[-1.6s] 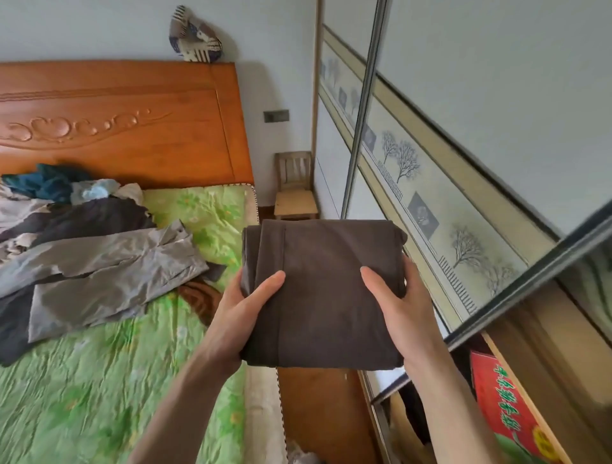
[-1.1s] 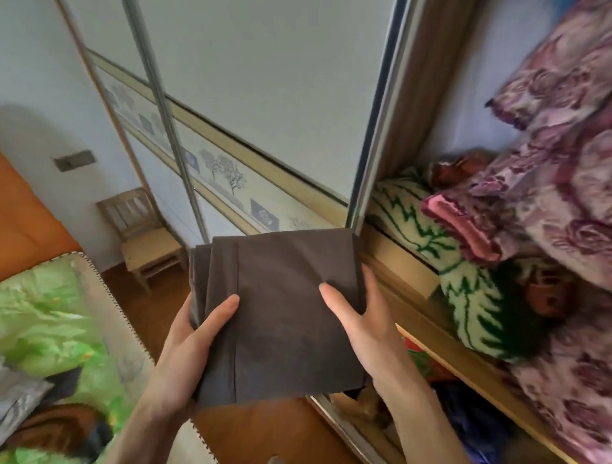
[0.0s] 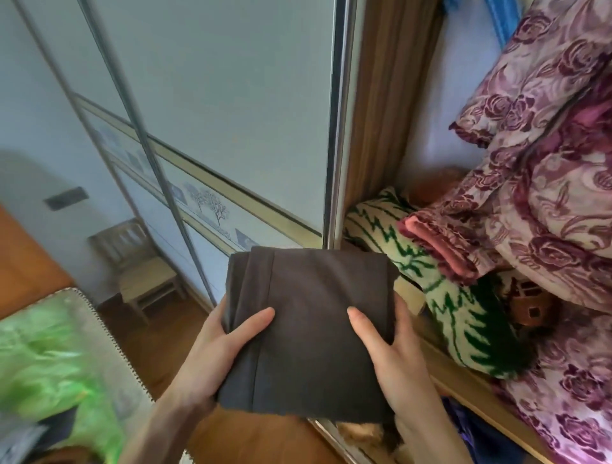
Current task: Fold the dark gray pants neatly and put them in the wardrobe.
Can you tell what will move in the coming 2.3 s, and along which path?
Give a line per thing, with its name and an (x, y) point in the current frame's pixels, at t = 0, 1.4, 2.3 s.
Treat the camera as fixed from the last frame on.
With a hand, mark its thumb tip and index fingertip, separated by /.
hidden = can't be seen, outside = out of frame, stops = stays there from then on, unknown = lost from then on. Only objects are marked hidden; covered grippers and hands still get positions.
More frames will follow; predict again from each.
dark gray pants: (311, 330) (89, 202) (92, 165)
left hand: (272, 310)/(266, 290) (59, 198)/(61, 202) (81, 160)/(92, 161)
right hand: (351, 306)/(376, 278) (106, 181)/(116, 170) (104, 145)/(130, 143)

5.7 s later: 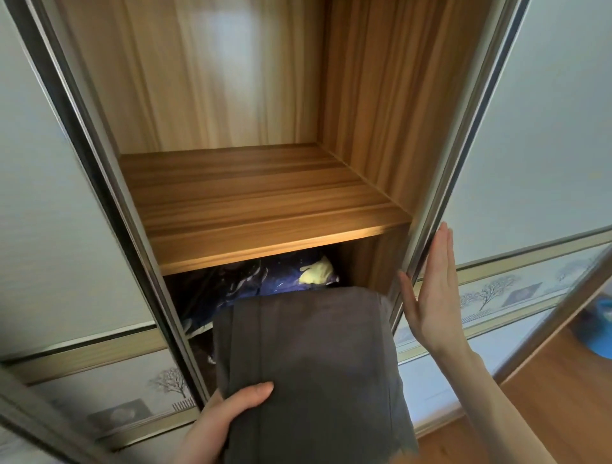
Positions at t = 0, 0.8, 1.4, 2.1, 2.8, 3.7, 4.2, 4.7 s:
dark gray pants: (314, 381) (311, 320) (327, 258) (294, 175) (305, 196) (320, 191) (320, 191) hidden
white sliding wardrobe door: (531, 201) (480, 222) stops
left hand: (273, 403)/(276, 377) (284, 342)/(285, 319) (303, 294)/(310, 275) (257, 175)/(241, 168) (254, 184)/(216, 155) (306, 215)/(299, 196) (417, 263)/(417, 236) outside
right hand: (403, 269)/(439, 231) (428, 300)/(419, 288) (444, 258)/(384, 248) (328, 156)/(344, 144) (319, 169)/(341, 141) (359, 219)/(370, 190) (495, 329)/(557, 307) outside

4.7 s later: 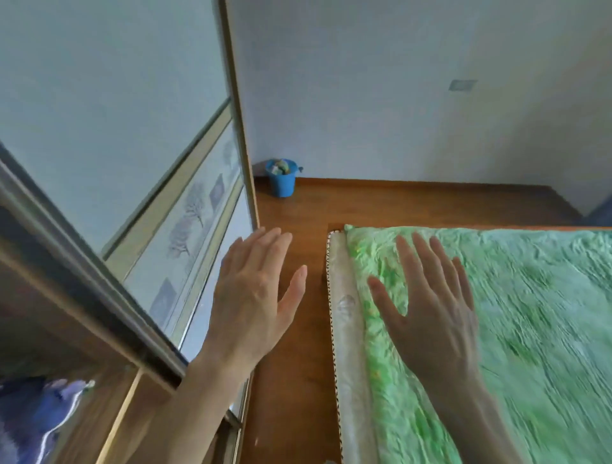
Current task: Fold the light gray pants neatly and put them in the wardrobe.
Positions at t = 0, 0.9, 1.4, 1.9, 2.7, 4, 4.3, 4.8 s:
left hand: (301, 264)/(286, 236) (527, 297)/(524, 280) outside outside outside outside outside outside
right hand: (375, 279)/(404, 239) (558, 341)/(608, 348) outside outside outside outside outside outside

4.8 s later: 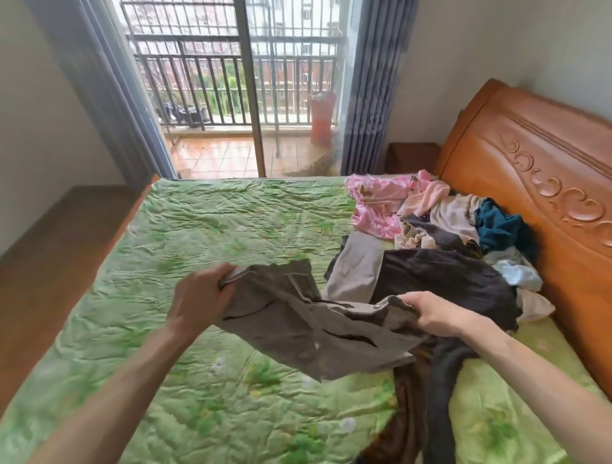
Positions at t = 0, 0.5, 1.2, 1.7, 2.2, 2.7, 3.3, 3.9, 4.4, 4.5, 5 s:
light gray pants: (320, 320) (306, 307) (225, 243) (219, 227) (249, 228) (229, 260) (227, 254) (232, 254) (229, 247) (231, 251) (235, 265)
left hand: (241, 274)/(235, 275) (213, 282)/(203, 279) (22, 152)/(37, 147) outside/(20, 104) (107, 118)/(114, 126) (163, 136)/(176, 129) (146, 144)/(148, 132) (131, 124)/(142, 126) (121, 113)/(129, 98) (128, 142)/(133, 123) (157, 145)/(132, 139)
right hand: (403, 325)/(389, 316) (401, 233)/(379, 228) (280, 79)/(280, 86) (260, 65)/(254, 78) (301, 106)/(299, 115) (154, 120)/(141, 129) (214, 153)/(243, 118) (202, 132)/(219, 119) (220, 143)/(221, 96) (213, 141)/(219, 115) (208, 159)/(225, 152)

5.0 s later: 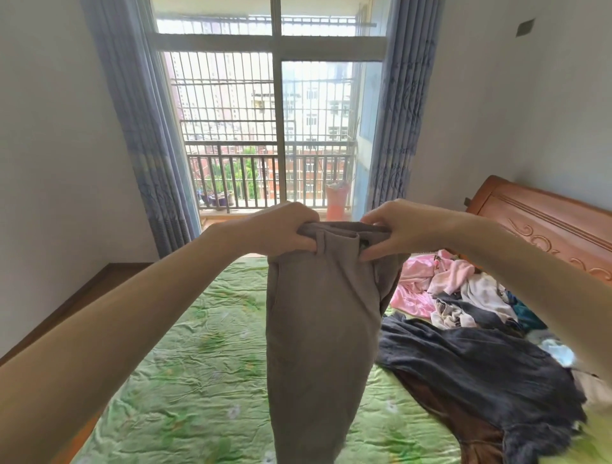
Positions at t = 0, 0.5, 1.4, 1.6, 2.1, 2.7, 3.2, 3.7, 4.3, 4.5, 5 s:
light gray pants: (323, 340) (316, 368) (302, 217) (311, 206) (323, 337) (324, 392) (325, 427) (327, 431) (327, 421) (327, 415) (328, 392)
left hand: (314, 244)/(299, 241) (303, 320)/(287, 306) (277, 159)/(279, 161) (286, 174)/(285, 174) (297, 372)/(296, 367) outside outside outside (324, 458)/(322, 435) (322, 428)/(318, 409) (324, 373)/(316, 358)
right hand: (357, 255)/(363, 249) (353, 295)/(349, 292) (336, 138)/(337, 138) (345, 161)/(348, 157) (353, 349)/(346, 345) outside outside outside (330, 456)/(332, 436) (327, 427)/(332, 410) (328, 374)/(331, 360)

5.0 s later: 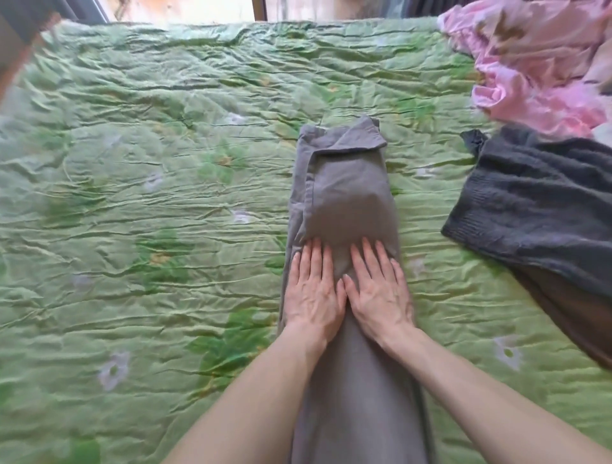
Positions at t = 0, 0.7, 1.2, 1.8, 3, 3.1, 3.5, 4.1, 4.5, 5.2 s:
light gray pants: (349, 316) (348, 267) (342, 274) (337, 284) (345, 433) (350, 447) outside outside outside outside
left hand: (340, 276)/(322, 240) (337, 232)/(316, 201) (314, 207)/(300, 208) (304, 204)/(287, 219) (268, 434)/(267, 456) (276, 453)/(265, 457) outside outside outside outside
right hand: (348, 276)/(356, 244) (317, 156)/(314, 128) (350, 205)/(356, 178) (336, 227)/(349, 195) outside outside outside outside outside outside

